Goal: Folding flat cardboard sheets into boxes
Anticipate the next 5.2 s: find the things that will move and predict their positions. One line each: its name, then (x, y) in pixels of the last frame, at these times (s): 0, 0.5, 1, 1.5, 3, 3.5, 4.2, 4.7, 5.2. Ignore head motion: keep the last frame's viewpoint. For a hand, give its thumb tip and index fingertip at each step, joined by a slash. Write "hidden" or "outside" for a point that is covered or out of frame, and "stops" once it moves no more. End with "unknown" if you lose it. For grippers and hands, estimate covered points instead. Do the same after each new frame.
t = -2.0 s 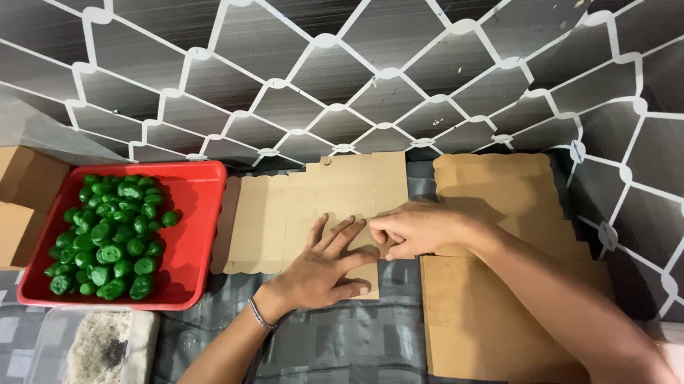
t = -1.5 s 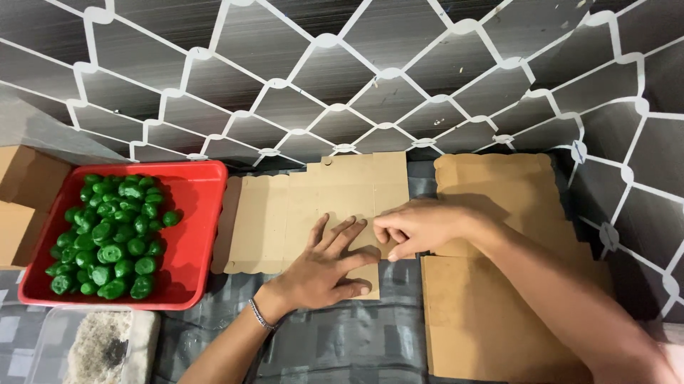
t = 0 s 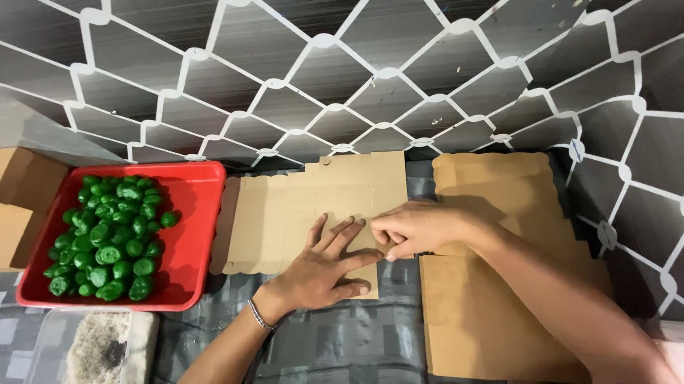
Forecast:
light tan die-cut cardboard sheet: (314, 219) (314, 219) (314, 219) (313, 219) (315, 219) (314, 219) (316, 223) (331, 218) (391, 280)
left hand: (370, 291)/(382, 256) (369, 292)/(381, 256) (369, 291)/(381, 255) (369, 292)/(381, 258) (369, 291)/(377, 258) (367, 295)/(366, 235) (369, 292)/(385, 271) (364, 251)/(367, 221) (415, 184)/(389, 149)
right hand: (393, 259)/(390, 243) (391, 259)/(390, 243) (393, 257)/(391, 243) (397, 257)/(387, 245) (395, 257)/(389, 243) (397, 258)/(388, 236) (397, 189)/(406, 169) (404, 143)/(395, 135) (410, 173)/(392, 120)

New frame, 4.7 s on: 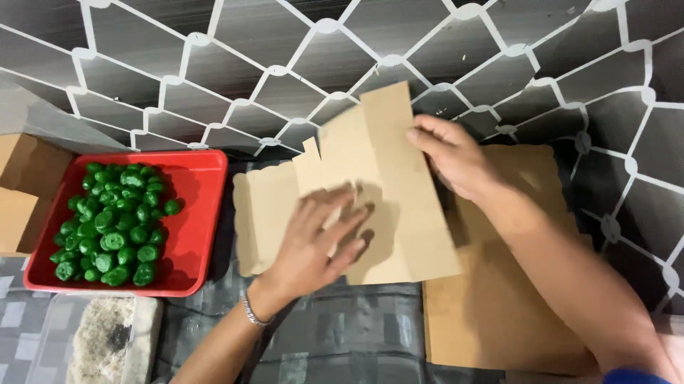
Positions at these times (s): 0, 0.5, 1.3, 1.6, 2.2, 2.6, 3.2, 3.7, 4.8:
light tan die-cut cardboard sheet: (333, 208) (391, 270) (284, 203) (342, 202) (356, 223) (358, 215) stops
left hand: (365, 241)/(369, 211) (418, 174)/(392, 139) (144, 153)/(161, 169) (226, 235)/(214, 235) (290, 274)/(285, 242) (290, 260)/(287, 234) (279, 283)/(288, 251) (278, 242)/(276, 227) (269, 247)/(277, 237)
right hand: (408, 133)/(399, 126) (413, 164)/(396, 109) (379, 220)/(368, 198) (426, 167)/(414, 136) (364, 234)/(354, 204) (344, 260)/(329, 236) (340, 267)/(330, 240) stops

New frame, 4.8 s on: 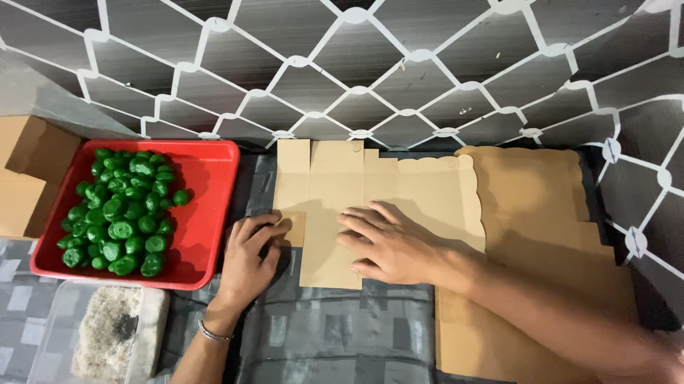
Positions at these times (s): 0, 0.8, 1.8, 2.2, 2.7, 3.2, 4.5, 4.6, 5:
left hand: (279, 243)/(287, 233) (284, 241)/(288, 231) (291, 244)/(288, 221) (277, 246)/(290, 223) (284, 243)/(289, 223) (284, 243)/(293, 227) (290, 237)/(287, 218) stops

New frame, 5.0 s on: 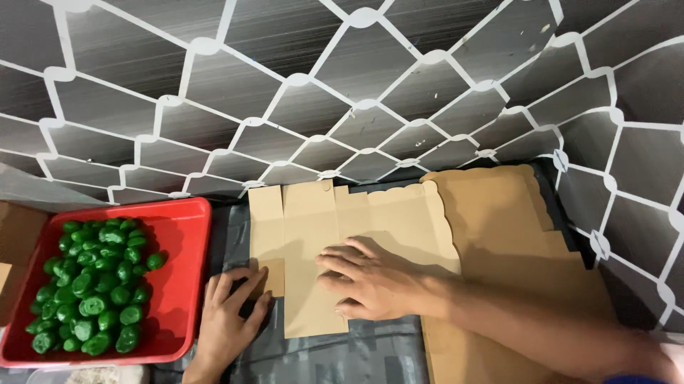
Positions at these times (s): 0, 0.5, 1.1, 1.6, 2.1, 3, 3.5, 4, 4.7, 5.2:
left hand: (265, 294)/(262, 268) (262, 291)/(262, 268) (267, 293)/(263, 268) (248, 299)/(261, 268) (257, 294)/(263, 267) (259, 294)/(263, 270) (248, 301)/(263, 269) (252, 296)/(264, 269) (260, 295)/(266, 271) (266, 293)/(265, 270)

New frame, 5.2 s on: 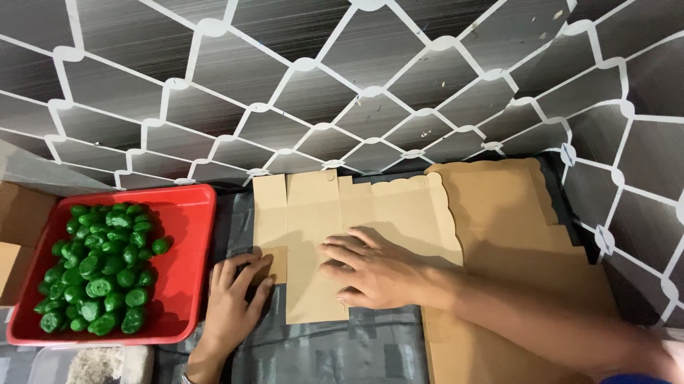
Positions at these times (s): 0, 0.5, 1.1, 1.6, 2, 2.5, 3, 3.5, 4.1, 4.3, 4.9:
left hand: (269, 279)/(268, 256) (266, 280)/(267, 256) (267, 279)/(267, 257) (259, 280)/(267, 260) (261, 282)/(266, 256) (247, 291)/(262, 253) (248, 283)/(262, 253) (266, 276)/(264, 253) (251, 280)/(264, 254) (268, 275)/(265, 255) (275, 276)/(262, 254)

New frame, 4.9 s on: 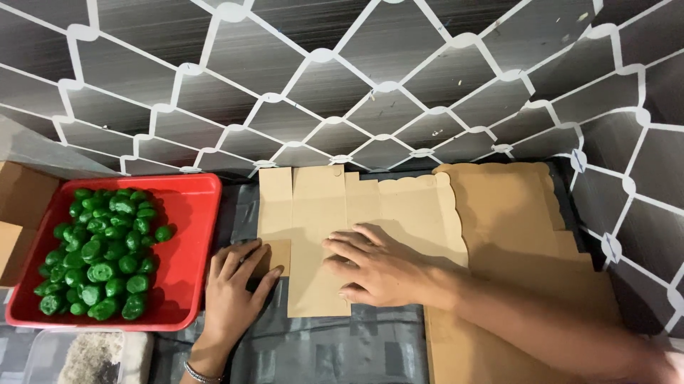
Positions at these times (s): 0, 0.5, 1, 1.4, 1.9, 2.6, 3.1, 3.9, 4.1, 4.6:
left hand: (277, 269)/(266, 246) (281, 268)/(266, 248) (286, 264)/(267, 248) (288, 266)/(266, 249) (290, 269)/(266, 249) (248, 276)/(264, 251) (262, 271)/(264, 250) (271, 267)/(266, 247) (264, 269)/(267, 247) (280, 270)/(270, 247)

